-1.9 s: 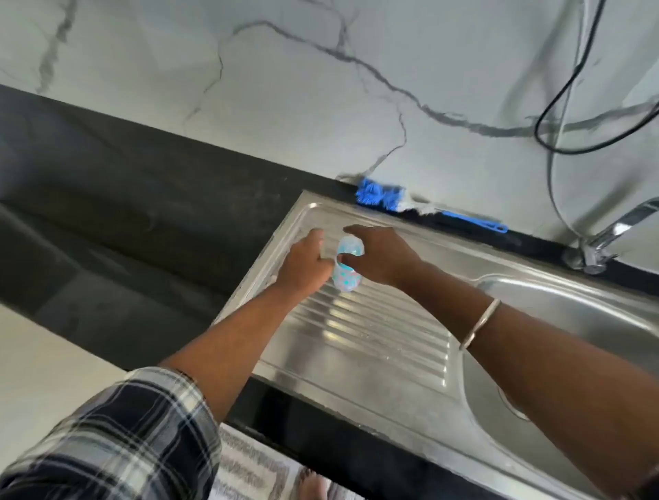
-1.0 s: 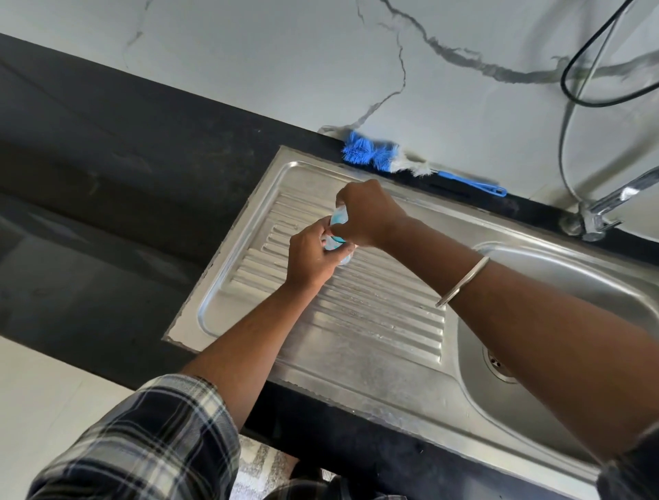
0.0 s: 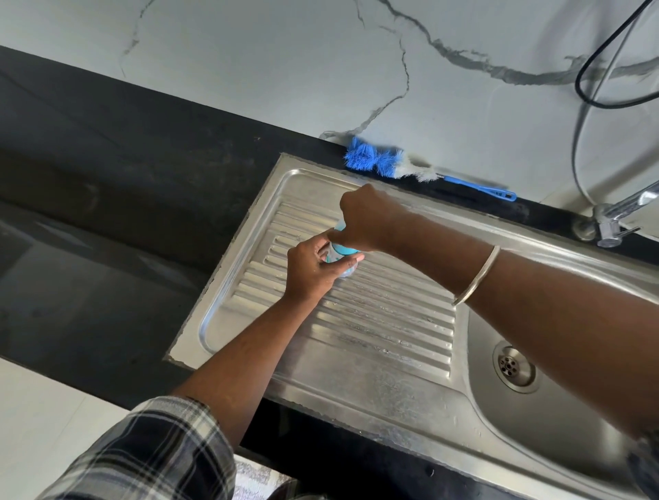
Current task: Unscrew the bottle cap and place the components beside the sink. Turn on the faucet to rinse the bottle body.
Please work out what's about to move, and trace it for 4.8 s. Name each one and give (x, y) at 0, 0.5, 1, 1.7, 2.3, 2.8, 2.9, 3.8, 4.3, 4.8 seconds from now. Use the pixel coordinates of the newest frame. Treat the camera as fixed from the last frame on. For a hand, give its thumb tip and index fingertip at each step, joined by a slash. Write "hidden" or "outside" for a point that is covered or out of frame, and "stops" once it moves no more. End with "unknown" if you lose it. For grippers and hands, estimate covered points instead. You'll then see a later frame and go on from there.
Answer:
clear baby bottle body: (343, 261) (342, 261) (342, 260) (339, 255) (337, 254) (336, 255) (335, 255) (334, 255) (343, 250) (403, 263)
clear plastic bottle cap: hidden hidden (348, 225) (409, 267) (414, 266) stops
teal bottle ring with nipple: (344, 245) (344, 245) (343, 244) (347, 238) (341, 235) (341, 239) (341, 240) (342, 234) (396, 298) (397, 306)
left hand: (357, 259)/(345, 240) (358, 258)/(347, 239) (360, 258)/(346, 234) (365, 256)/(346, 230) (364, 260)/(346, 238) (362, 260)/(343, 239) (361, 260)/(342, 240) (363, 261)/(346, 238) (365, 261)/(349, 237) (429, 271)/(399, 236)
right hand: (326, 233)/(348, 217) (326, 235)/(344, 214) (344, 232)/(342, 209) (390, 245)/(416, 229) (339, 252)/(346, 226) (343, 248)/(334, 227) (340, 250)/(330, 225) (343, 242)/(333, 223) (381, 304)/(398, 286) (430, 294)/(452, 260)

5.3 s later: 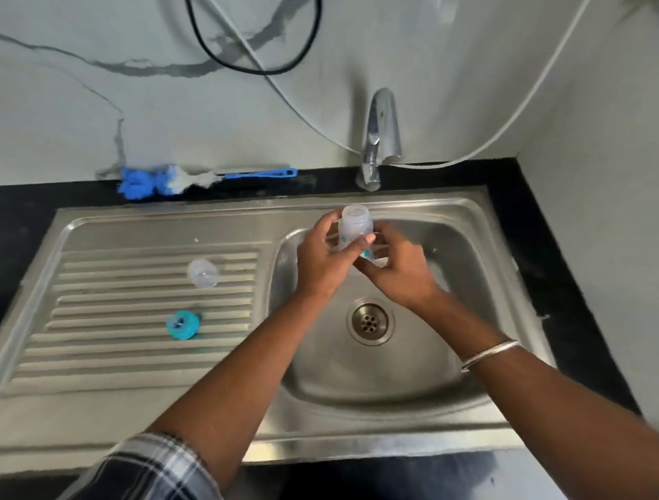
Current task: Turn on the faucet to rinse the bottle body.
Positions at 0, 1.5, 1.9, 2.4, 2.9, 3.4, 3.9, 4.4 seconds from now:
clear baby bottle body: (356, 232) (364, 232) (374, 237) (379, 235) (374, 231) (369, 240) (373, 219) (366, 243)
left hand: (371, 235)/(350, 214) (374, 236)/(370, 203) (381, 244)/(366, 211) (378, 262)/(371, 235) (381, 240)/(372, 218) (386, 242)/(378, 219) (372, 221)/(380, 217) (374, 229)/(362, 216)
right hand: (356, 259)/(362, 233) (364, 222)/(360, 226) (371, 206)/(369, 222) (376, 199)/(376, 226) (366, 207)/(362, 230) (371, 207)/(375, 224) (365, 227)/(370, 225) (360, 200)/(362, 220)

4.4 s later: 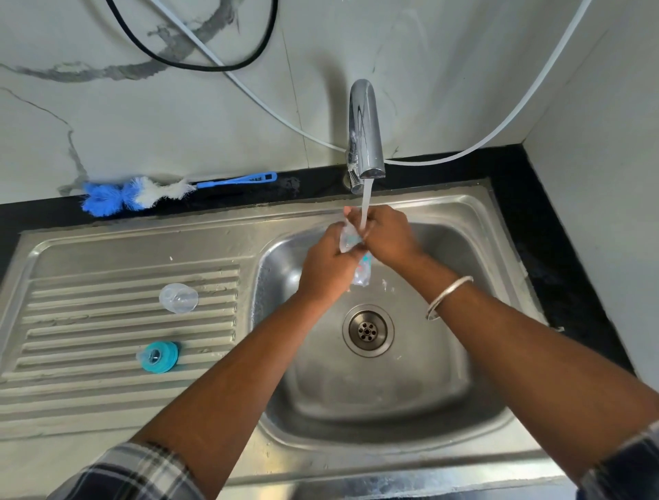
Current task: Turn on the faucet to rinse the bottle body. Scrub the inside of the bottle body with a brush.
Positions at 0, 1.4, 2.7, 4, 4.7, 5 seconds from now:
clear baby bottle body: (357, 257) (352, 255) (364, 254) (330, 280) (250, 302) (202, 323)
chrome faucet handle: hidden hidden (366, 181) (350, 181) stops
left hand: (365, 241)/(352, 225) (368, 272)/(358, 254) (367, 259)/(361, 236) (308, 277)/(316, 289) (268, 305)/(249, 280) (229, 333)/(202, 305)
right hand: (347, 208)/(351, 231) (338, 232)/(357, 244) (364, 168)/(372, 175) (337, 287)/(343, 267) (277, 272)/(275, 259) (194, 212)/(192, 198)

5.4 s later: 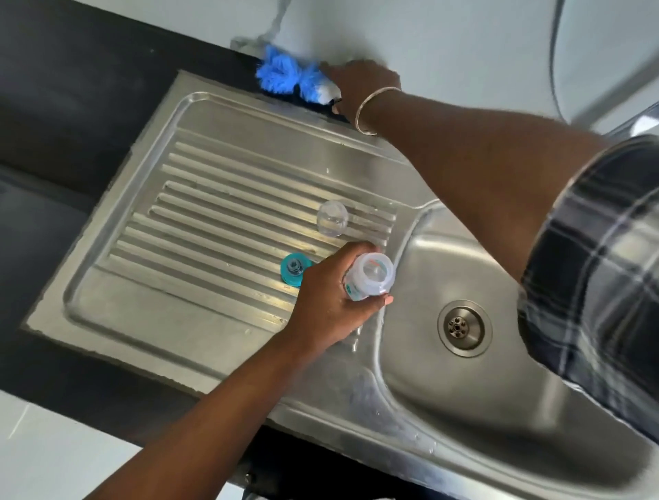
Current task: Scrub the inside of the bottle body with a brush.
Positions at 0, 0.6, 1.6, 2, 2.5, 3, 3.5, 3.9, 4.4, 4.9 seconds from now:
clear baby bottle body: (368, 277) (375, 285) (372, 289) (380, 289) (381, 287) (380, 284) (380, 286) (382, 285) (385, 285) (388, 283)
blue and white bottle brush: (337, 91) (505, 191) (463, 269) (460, 275) (463, 227) (438, 277) (457, 243) (434, 240) stops
left hand: (392, 298)/(375, 257) (395, 306)/(380, 264) (392, 307)/(375, 263) (404, 307)/(380, 273) (399, 303)/(382, 273) (397, 303)/(382, 267) (398, 299)/(380, 268) (397, 300)/(379, 268) (402, 303)/(386, 273) (400, 298)/(383, 276)
right hand: (338, 103)/(325, 64) (492, 214)/(487, 171) (400, 283)/(405, 265) (392, 287)/(402, 293) (419, 274)/(404, 271) (394, 279)/(413, 295) (422, 286)/(408, 280) (390, 283)/(390, 267) unknown

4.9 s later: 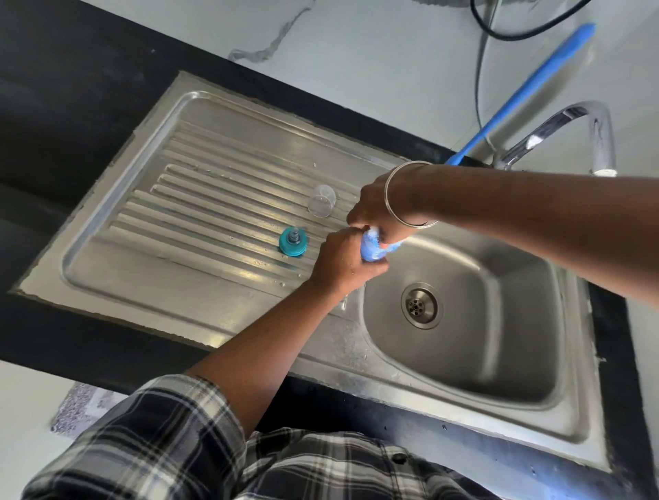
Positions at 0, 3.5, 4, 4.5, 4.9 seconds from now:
blue and white bottle brush: (406, 210) hidden hidden (424, 238) (464, 236)
left hand: (380, 258)/(366, 243) (392, 267)/(375, 251) stops

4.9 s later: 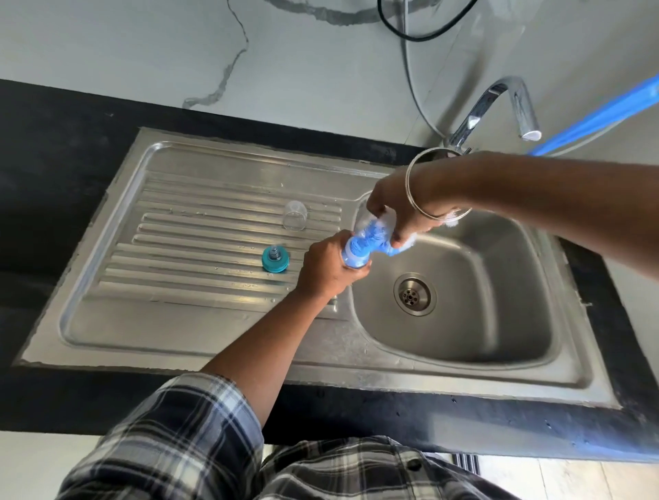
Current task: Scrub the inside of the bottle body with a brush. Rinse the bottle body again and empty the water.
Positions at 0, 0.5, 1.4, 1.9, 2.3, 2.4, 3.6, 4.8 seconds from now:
clear baby bottle body: (355, 254) (352, 253) (355, 253) (350, 250) (347, 249) (347, 249) (347, 250) (462, 211)
blue and white bottle brush: (422, 216) (383, 222) (438, 215) (438, 194) (405, 190) (382, 159) (317, 128) (355, 125)
chrome faucet handle: (459, 158) (459, 158) (459, 158) (459, 158) (459, 158) (459, 158) hidden (478, 158)
left hand: (367, 263)/(353, 247) (366, 258)/(348, 249) (369, 259)/(351, 244) (365, 253)/(346, 241) (365, 253)/(346, 236) (365, 253)/(346, 239) (366, 254)/(348, 241) (485, 215)/(465, 198)
right hand: (393, 245)/(384, 223) (361, 239)/(357, 238) (401, 227)/(393, 213) (414, 211)/(410, 193) (403, 194)/(371, 170) (388, 175)/(352, 152) (306, 167)/(291, 134) (481, 155)/(478, 154)

